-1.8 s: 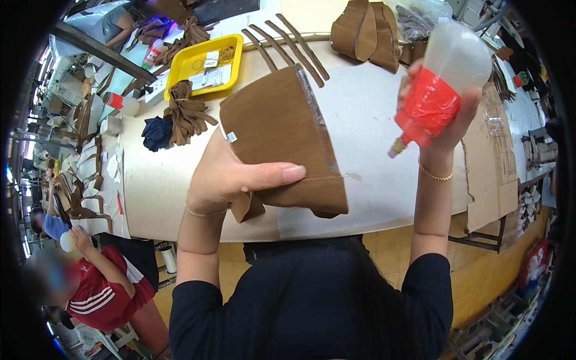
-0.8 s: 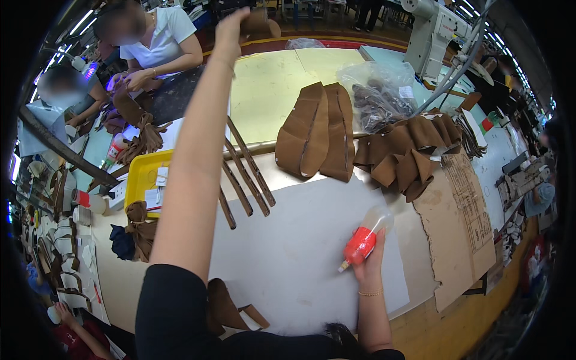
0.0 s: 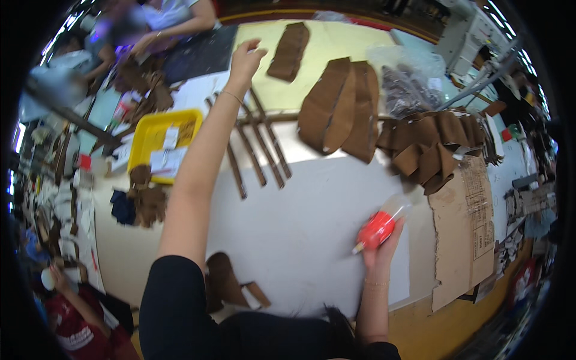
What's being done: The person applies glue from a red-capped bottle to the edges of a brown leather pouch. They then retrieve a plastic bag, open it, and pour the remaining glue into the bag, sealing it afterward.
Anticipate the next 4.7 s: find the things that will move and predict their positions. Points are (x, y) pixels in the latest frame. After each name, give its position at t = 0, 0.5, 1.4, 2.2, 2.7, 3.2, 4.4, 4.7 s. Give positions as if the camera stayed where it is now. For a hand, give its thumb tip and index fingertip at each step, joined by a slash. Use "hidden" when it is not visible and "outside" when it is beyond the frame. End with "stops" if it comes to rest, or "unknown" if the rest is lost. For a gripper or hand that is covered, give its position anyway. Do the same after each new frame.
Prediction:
glue bottle with red tape: (383, 224) (391, 212) (391, 208) (394, 209) (391, 210) (354, 219) (296, 272) (301, 282)
brown stitched leather piece: (229, 283) (229, 283) (207, 277) (208, 273) (205, 268) (240, 289) (233, 296) (234, 296)
left hand: (263, 50)/(257, 40) (165, 232)/(170, 229) (160, 239)/(156, 234) (162, 269)/(172, 267) (179, 249)/(176, 235) (222, 290)/(234, 264) (238, 339)/(230, 284) (238, 340)/(232, 284)
right hand: (404, 220)/(378, 215) (413, 208)/(389, 201) (413, 206)/(392, 196) (415, 207)/(392, 198) (414, 208)/(391, 197) (389, 227)/(338, 200) (284, 329)/(298, 199) (298, 340)/(309, 205)

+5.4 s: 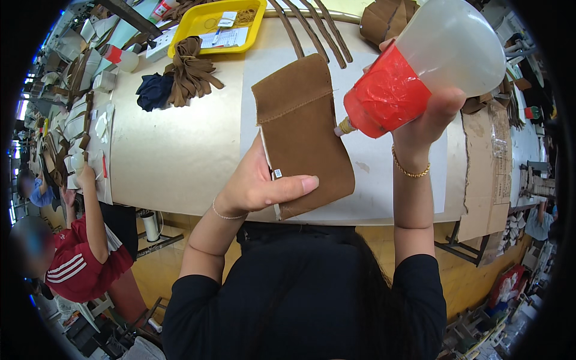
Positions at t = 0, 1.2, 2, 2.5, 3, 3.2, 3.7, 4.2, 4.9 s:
glue bottle with red tape: (421, 70) (442, 64) (385, 17) (400, 56) (401, 89) (396, 94) (449, 70) (460, 58) (399, 54)
brown stitched leather piece: (303, 137) (281, 125) (288, 151) (291, 148) (298, 144) (297, 141) (288, 123) (282, 119) (312, 158)
left hand: (313, 183)/(310, 113) (301, 155)/(299, 127) (297, 192)/(306, 133) (300, 184)/(315, 120) (293, 159)/(314, 118) (285, 147)/(303, 123) (252, 86)/(282, 77) (289, 135)/(291, 100) (314, 206)/(326, 132)
right hand: (455, 101)/(409, 35) (489, 78)/(420, 33) outside (452, 67)/(385, 18) (441, 109)/(374, 41) (421, 128)/(357, 50) (494, 72)/(416, 54) (505, 65)/(430, 31) (387, 85)/(347, 53)

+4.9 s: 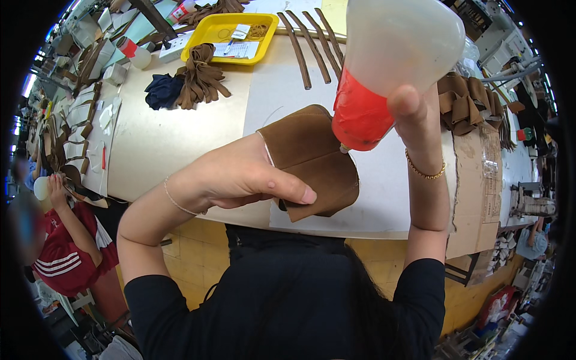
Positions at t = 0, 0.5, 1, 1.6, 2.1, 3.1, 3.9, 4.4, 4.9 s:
glue bottle with red tape: (389, 72) (415, 68) (416, 95) (472, 66) (433, 29) (442, 111) (465, 52) (420, 24) (433, 59)
brown stitched leather piece: (311, 162) (309, 157) (304, 147) (306, 109) (306, 128) (296, 113) (290, 136) (297, 142) (297, 136)
left hand: (311, 203)/(324, 141) (306, 193)/(321, 140) (299, 170)/(310, 122) (314, 152)/(285, 68) (324, 180)/(281, 75) (315, 152)/(276, 68) (315, 198)/(304, 123) (319, 209)/(314, 125) (321, 203)/(315, 121)
right hand: (377, 94)/(349, 71) (431, 75)/(382, 35) (466, 112)/(395, 62) (519, 97)/(447, 35) (491, 33)/outside (484, 129)/(411, 72) (522, 78)/(459, 18) (495, 14)/outside (487, 78)/(416, 22)

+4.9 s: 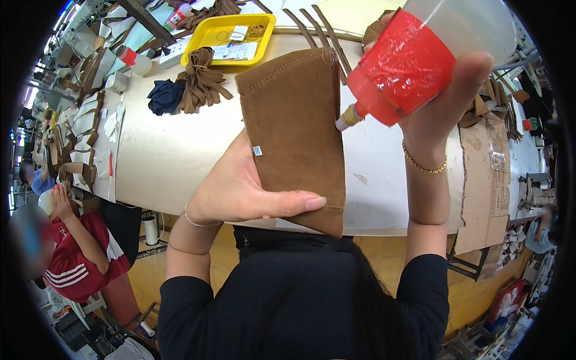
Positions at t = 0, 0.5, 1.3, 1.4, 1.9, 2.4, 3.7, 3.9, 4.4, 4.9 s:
glue bottle with red tape: (430, 49) (433, 36) (424, 66) (423, 76) (429, 105) (462, 105) (421, 145) (419, 140) (421, 136) (421, 132)
brown stitched leather piece: (295, 137) (299, 139) (289, 132) (287, 131) (286, 133) (267, 125) outside outside stops
left hand: (320, 204)/(313, 121) (321, 207)/(314, 121) (319, 199)/(302, 108) (319, 198)/(300, 106) (317, 193)/(295, 105) (283, 184)/(257, 90) (350, 2)/(345, 1) outside (275, 88)/(277, 77) (275, 89)/(276, 79)
right hand: (487, 66)/(410, 12) (515, 73)/outside (498, 101)/(407, 20) (512, 131)/(395, 28) (515, 160)/(398, 55) (498, 115)/(436, 91) (440, 146)/(415, 138) (439, 140)/(413, 133) (442, 133)/(417, 127) (442, 131)/(423, 122)

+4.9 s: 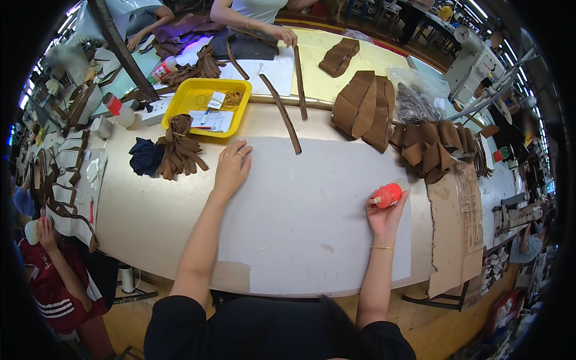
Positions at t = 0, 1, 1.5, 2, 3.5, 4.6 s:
glue bottle with red tape: (388, 194) (389, 162) (376, 189) stops
right hand: (409, 191)/(390, 185) (407, 160)/(381, 154) (395, 182)/(367, 185) (395, 179)/(368, 181) stops

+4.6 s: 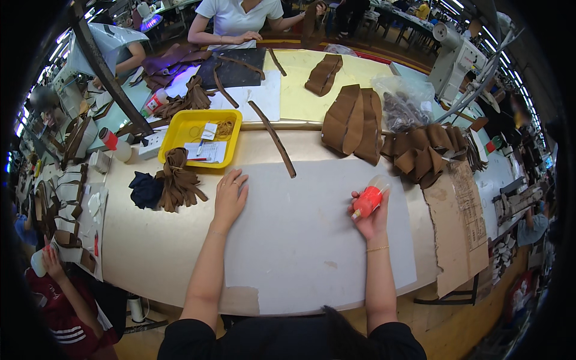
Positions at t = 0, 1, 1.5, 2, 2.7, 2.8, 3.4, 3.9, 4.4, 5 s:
glue bottle with red tape: (370, 198) (314, 226) stops
left hand: (246, 188)/(245, 177) (300, 251)/(297, 212) (241, 333)/(242, 334) (244, 318)/(238, 315) (240, 321)/(237, 319) (241, 321)/(239, 320) (260, 322)/(267, 322) (264, 320)/(267, 321) (267, 322)/(269, 323) (253, 331)/(255, 329)
right hand: (390, 189)/(365, 191) (347, 236)/(298, 249) (303, 283)/(257, 293) (232, 359)/(216, 344) (223, 354)/(214, 337) (223, 353)/(214, 337) (212, 347)/(207, 331) (211, 345)/(206, 329) (211, 347)/(205, 331) (221, 349)/(214, 331)

